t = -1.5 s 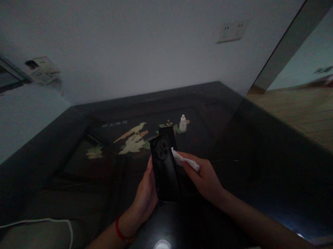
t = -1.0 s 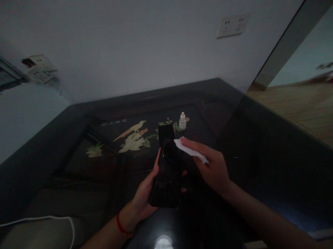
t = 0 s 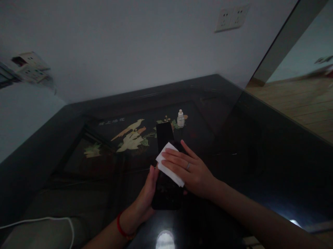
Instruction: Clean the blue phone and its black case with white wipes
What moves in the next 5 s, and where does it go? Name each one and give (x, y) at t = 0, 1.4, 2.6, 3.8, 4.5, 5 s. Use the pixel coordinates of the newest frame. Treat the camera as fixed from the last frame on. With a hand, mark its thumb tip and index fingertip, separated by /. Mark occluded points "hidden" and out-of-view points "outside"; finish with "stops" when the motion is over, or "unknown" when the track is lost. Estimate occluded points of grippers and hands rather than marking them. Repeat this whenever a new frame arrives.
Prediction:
black phone case: (169, 177) (159, 165) (166, 167) (156, 162) (151, 161) (151, 162)
white wipe: (169, 165) (177, 161) (157, 195) (170, 164) (169, 174) (163, 203)
left hand: (156, 163)/(167, 157) (139, 157)/(162, 149) (149, 160)/(170, 160) (143, 157)/(158, 159) (140, 156)/(157, 155) (141, 157)/(157, 156)
right hand: (175, 171)/(163, 163) (180, 169)/(170, 160) (164, 195)/(151, 187) (172, 178)/(161, 169) (173, 184)/(162, 179) (169, 204)/(158, 199)

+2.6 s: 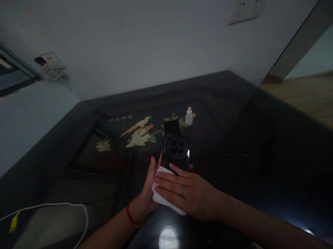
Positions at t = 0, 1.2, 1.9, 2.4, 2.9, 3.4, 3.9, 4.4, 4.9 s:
black phone case: (174, 165) (164, 159) (159, 157) (159, 159) (168, 160) (174, 163) (159, 159) (177, 181) (168, 169)
white wipe: (165, 191) (179, 162) (178, 172) (172, 199) (173, 182) (171, 181) (177, 176) (185, 155) (185, 155)
left hand: (157, 156)/(178, 158) (151, 153)/(166, 156) (148, 152)/(165, 152) (149, 153)/(165, 153) (152, 156)/(168, 159) (158, 157)/(178, 165) (149, 153)/(164, 153) (165, 163)/(190, 172) (154, 158)/(178, 164)
right hand: (172, 192)/(159, 183) (180, 176)/(170, 166) (182, 182)/(171, 176) (178, 201)/(166, 196) (178, 187)/(165, 179) (176, 192)/(162, 183) (185, 180)/(172, 174) (193, 168)/(177, 152) (188, 165)/(178, 152)

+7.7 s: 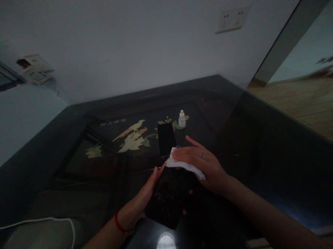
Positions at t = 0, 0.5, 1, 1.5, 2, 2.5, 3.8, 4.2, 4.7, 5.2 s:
black phone case: (173, 188) (165, 176) (161, 171) (170, 182) hidden hidden (147, 152) (148, 141) (147, 141) (144, 143)
white wipe: (183, 163) (183, 154) (181, 168) (172, 164) (173, 160) (179, 152) (195, 138) (195, 138) (193, 138) (196, 137)
left hand: (160, 165)/(179, 160) (148, 161)/(174, 163) (148, 158)/(171, 159) (149, 162)/(173, 160) unknown
right hand: (188, 168)/(174, 160) (188, 160)/(175, 151) (186, 173)/(171, 161) (181, 168)/(167, 160) (182, 168)/(168, 157) (182, 166)/(168, 158) (193, 138)/(193, 133) (193, 137)/(192, 134) (192, 138)/(191, 133) (195, 135)/(194, 132)

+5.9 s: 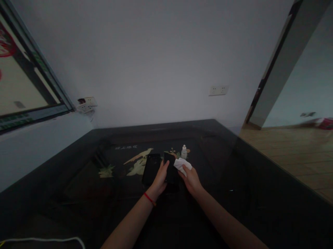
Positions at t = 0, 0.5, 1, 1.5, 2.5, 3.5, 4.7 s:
blue phone: (170, 168) (173, 187) (179, 196) (177, 193) (176, 190) (177, 190) (174, 186)
white wipe: (182, 165) (197, 163) (178, 180) (176, 183) (178, 183) (181, 178) (178, 200)
left hand: (170, 161)/(171, 158) (163, 176)/(167, 169) (168, 183)/(178, 179) (163, 178)/(176, 177) (159, 175)/(172, 171) (161, 175)/(173, 172) (161, 176)/(169, 171)
right hand: (182, 162)/(181, 161) (196, 162)/(194, 159) (183, 185)/(173, 175) (180, 189)/(171, 178) (181, 192)/(173, 183) (182, 188)/(174, 180) (183, 203)/(173, 196)

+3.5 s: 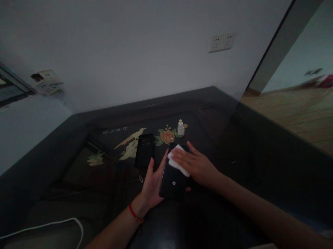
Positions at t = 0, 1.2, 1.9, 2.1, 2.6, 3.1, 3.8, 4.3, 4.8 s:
blue phone: (174, 172) (170, 169) (166, 165) (166, 164) (172, 169) (167, 168) (170, 169) (180, 182) (175, 173)
white wipe: (178, 160) (176, 184) (176, 184) (175, 198) (168, 190) (186, 163) (179, 184) (188, 158) (194, 157)
left hand: (154, 158)/(168, 152) (154, 159)/(164, 152) (153, 157)/(163, 150) (152, 157)/(163, 150) (156, 159)/(165, 153) (154, 158)/(162, 150) (156, 160)/(166, 152) (163, 163)/(176, 157) (159, 161)/(169, 154)
right hand: (180, 171)/(170, 163) (182, 187)/(170, 181) (183, 189)/(168, 186) (182, 202)/(167, 199) (174, 200)/(160, 192) (192, 169)/(178, 161) (187, 181)/(174, 176) (191, 161)/(179, 150) (197, 159)/(184, 150)

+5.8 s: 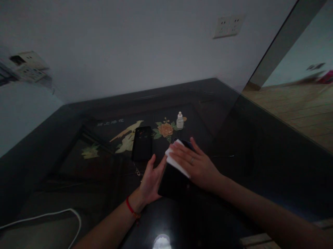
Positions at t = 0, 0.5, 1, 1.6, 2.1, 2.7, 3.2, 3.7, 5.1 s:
blue phone: (175, 172) (175, 169) (172, 164) (162, 160) (162, 167) (172, 174) (173, 174) (167, 170) (171, 177)
white wipe: (177, 158) (180, 152) (184, 151) (181, 172) (173, 179) (183, 147) (177, 153) (168, 170) (185, 151)
left hand: (157, 155)/(174, 150) (157, 154)/(171, 148) (156, 155)/(165, 145) (154, 154)/(160, 143) (159, 160)/(175, 158) (160, 156)/(166, 148) (157, 156)/(166, 149) (149, 153)/(159, 146) (154, 155)/(166, 147)
right hand: (179, 169)/(167, 159) (181, 166)/(170, 156) (183, 163)/(173, 154) (188, 180)/(173, 172) (181, 191)/(164, 177) (189, 152)/(176, 141) (179, 158)/(170, 148) (171, 174)/(159, 167) (189, 156)/(175, 146)

